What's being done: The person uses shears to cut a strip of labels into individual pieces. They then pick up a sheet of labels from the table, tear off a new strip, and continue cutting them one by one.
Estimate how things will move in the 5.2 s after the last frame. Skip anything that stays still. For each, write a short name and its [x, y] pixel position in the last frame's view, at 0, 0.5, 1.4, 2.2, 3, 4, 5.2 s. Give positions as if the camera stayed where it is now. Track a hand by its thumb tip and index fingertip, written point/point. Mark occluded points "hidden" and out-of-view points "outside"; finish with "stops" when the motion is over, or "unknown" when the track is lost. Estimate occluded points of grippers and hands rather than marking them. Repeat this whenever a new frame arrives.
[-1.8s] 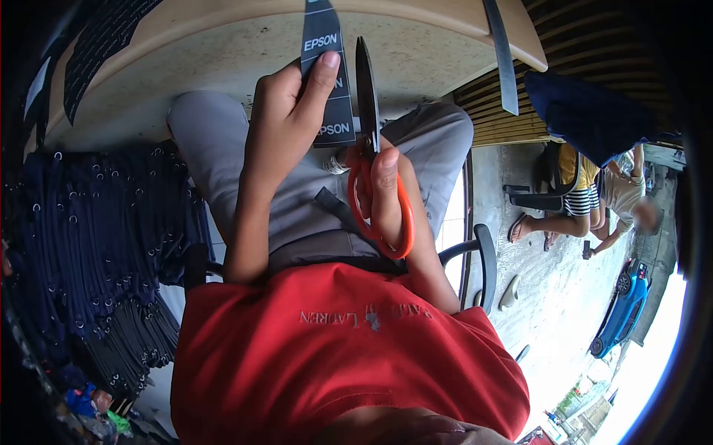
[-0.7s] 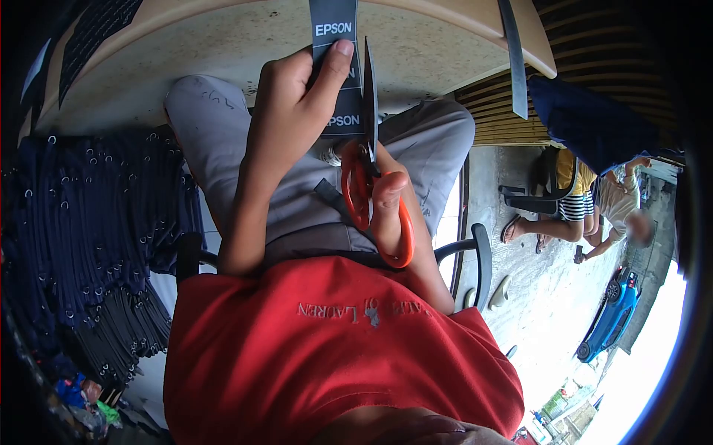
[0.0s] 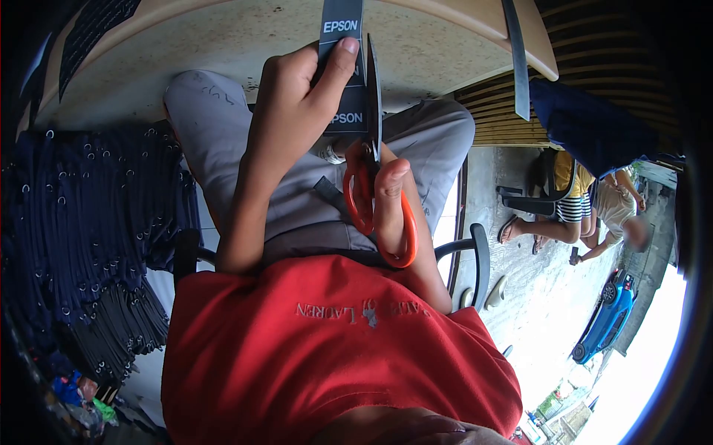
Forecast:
orange-handled shears: [375, 156] [374, 157] [373, 155] [367, 159] [368, 157] [458, 127] [457, 22]
black EPSON label strip: [342, 42] [339, 41] [333, 40] [329, 39] [326, 38] [405, 128] outside
left hand: [356, 44]/[334, 85] [355, 44]/[333, 79] [354, 44]/[333, 78] [348, 45]/[328, 74] [344, 41]/[324, 76] [407, 154]/[405, 154] outside/[443, 4]
right hand: [413, 166]/[350, 168] [397, 171]/[361, 180] [404, 158]/[351, 174] [385, 177]/[357, 180] [380, 158]/[356, 180] [443, 116]/[426, 129] outside/[416, 18]

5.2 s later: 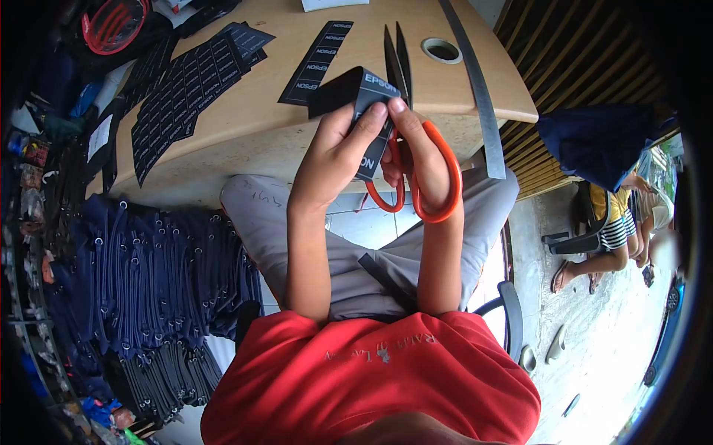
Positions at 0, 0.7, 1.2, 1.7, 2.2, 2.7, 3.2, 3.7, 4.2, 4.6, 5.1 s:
orange-handled shears: [405, 125] [476, 126] [435, 126] [438, 125] [429, 128] [418, 130] [380, 123] [348, 61] [355, 187] [346, 189] [349, 189]
black EPSON label strip: [377, 95] [401, 165] [354, 152] [322, 187] [322, 172] [348, 135] [332, 161] [304, 97] [300, 93] [309, 104] [313, 106]
left hand: [376, 104]/[388, 118] [381, 210]/[357, 216] [347, 123]/[334, 151] [314, 111]/[309, 141] [308, 110]/[307, 137] [328, 114]/[349, 118] [337, 123]/[342, 122] [312, 113]/[324, 136] [305, 109]/[314, 137] [313, 112]/[318, 141] [320, 115]/[322, 145]
right hand: [397, 105]/[378, 132] [446, 118]/[436, 129] [420, 117]/[392, 133] [430, 114]/[396, 129] [416, 116]/[389, 134] [401, 123]/[379, 134] [345, 126]/[348, 138] [320, 44]/[326, 74] [352, 178]/[349, 205] [355, 187]/[340, 205] [357, 186]/[341, 204]

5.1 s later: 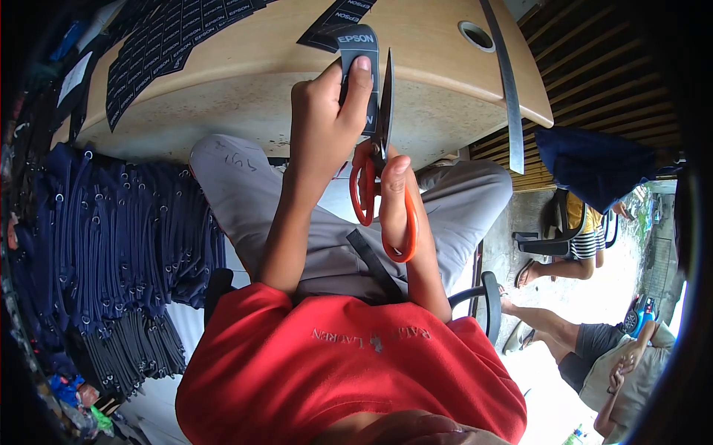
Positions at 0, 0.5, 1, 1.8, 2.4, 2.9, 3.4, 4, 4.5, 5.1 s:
orange-handled shears: [381, 154] [388, 156] [389, 157] [389, 160] [386, 175] [404, 205] [398, 194] [393, 185] [394, 183] [436, 176]
black EPSON label strip: [359, 51] [368, 54] [369, 56] [368, 56] [368, 67] [396, 101] [387, 88] [379, 78] [378, 76] [394, 92]
left hand: [368, 63]/[355, 98] [378, 66]/[366, 99] [379, 68]/[369, 97] [379, 69]/[370, 95] [380, 80]/[373, 107] [407, 119]/[396, 140] [398, 104]/[386, 130] [391, 93]/[380, 122] [390, 92]/[377, 119] [400, 109]/[392, 125]
right hand: [404, 152]/[360, 170] [412, 154]/[367, 172] [415, 154]/[374, 179] [415, 153]/[373, 190] [412, 169]/[372, 207] [424, 204]/[386, 232] [422, 191]/[380, 224] [415, 179]/[375, 217] [415, 178]/[373, 215] [446, 166]/[404, 185]

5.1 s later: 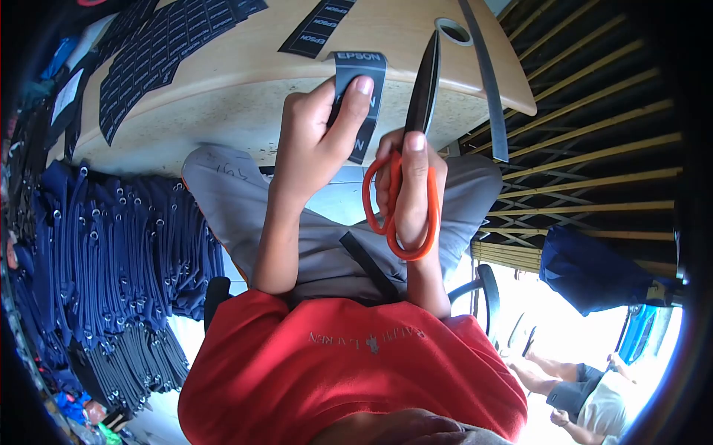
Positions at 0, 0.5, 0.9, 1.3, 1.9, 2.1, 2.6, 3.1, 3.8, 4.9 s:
orange-handled shears: [411, 145] [434, 133] [415, 148] [383, 189] [343, 202] [342, 203] [352, 196] [397, 175] [406, 180] [417, 190]
black EPSON label strip: [361, 71] [383, 96] [359, 92] [314, 80] [281, 76] [292, 83] [326, 94] [383, 96] [394, 104] [403, 110]
left hand: [367, 84]/[364, 103] [394, 92]/[389, 108] [364, 79]/[357, 92] [308, 66]/[313, 73] [271, 64]/[284, 71] [287, 72]/[297, 73] [325, 78]/[326, 79] [394, 105]/[383, 106] [405, 112]/[395, 114] [411, 123]/[402, 122]
right hand: [418, 132]/[383, 159] [400, 132]/[403, 144] [401, 143]/[389, 165] [432, 223]/[361, 211] [394, 231]/[326, 224] [381, 242]/[328, 219] [361, 217]/[337, 214] [402, 182]/[373, 191] [408, 187]/[380, 196] [447, 200]/[388, 205]

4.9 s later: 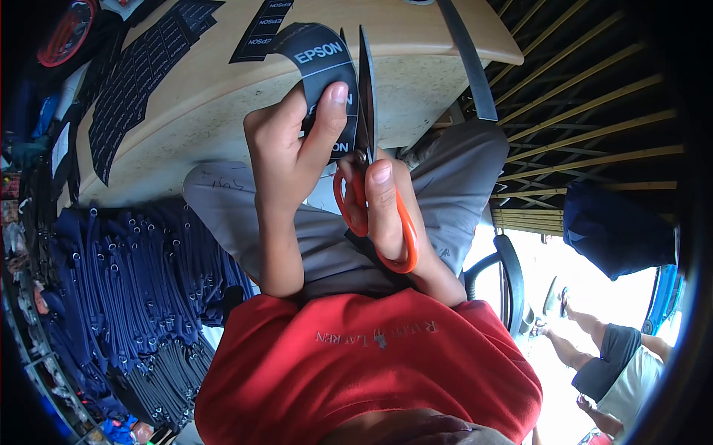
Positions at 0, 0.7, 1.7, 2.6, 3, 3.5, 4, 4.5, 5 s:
orange-handled shears: [365, 159] [368, 163] [372, 166] [376, 170] [380, 169] [434, 113] [338, 134] [312, 185] [280, 213]
black EPSON label strip: [330, 78] [331, 80] [335, 86] [340, 93] [347, 97] [357, 109] [270, 127] [232, 154] [194, 172]
left hand: [341, 89]/[336, 91] [345, 95]/[340, 95] [347, 101]/[344, 95] [353, 109]/[349, 104] [357, 112]/[351, 109] [362, 124]/[360, 116] [257, 93]/[278, 124] [188, 106]/[220, 104] [151, 125]/[173, 116]
right hand: [388, 163]/[350, 182] [391, 161]/[351, 189] [376, 161]/[352, 198] [379, 161]/[359, 206] [383, 159]/[366, 208] [401, 102]/[388, 118] [294, 161]/[314, 164] [371, 268]/[317, 202] [315, 256]/[305, 228]

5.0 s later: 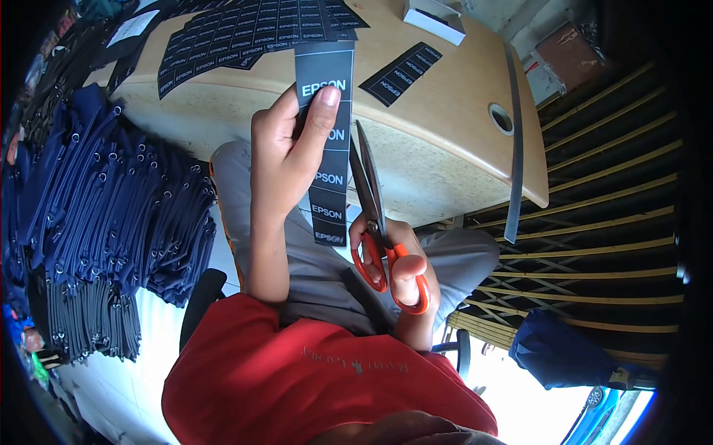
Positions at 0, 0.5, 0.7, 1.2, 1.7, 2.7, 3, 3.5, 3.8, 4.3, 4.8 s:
orange-handled shears: [375, 228] [389, 223] [416, 215] [431, 232] [410, 232] [412, 231] [422, 228] [422, 230] [439, 231] [427, 224] [398, 240]
black EPSON label strip: [330, 154] [350, 157] [350, 149] [350, 152] [358, 158] [384, 173] [405, 180] [403, 179] [391, 176] [348, 165] [317, 171]
left hand: [332, 92]/[339, 99] [359, 101]/[358, 102] [358, 101]/[355, 104] [363, 100]/[353, 106] [369, 98]/[366, 106] [398, 117]/[394, 125] [422, 136]/[414, 142] [415, 133]/[409, 139] [403, 125]/[398, 127] [367, 115]/[360, 122] [343, 107]/[348, 122]
right hand: [428, 268]/[364, 249] [429, 259]/[372, 241] [430, 243]/[390, 224] [465, 271]/[408, 241] [452, 256]/[393, 254] [454, 254]/[390, 252] [451, 254]/[397, 236] [444, 271]/[396, 237] [484, 278]/[412, 239] [459, 255]/[400, 228] [465, 255]/[372, 262]

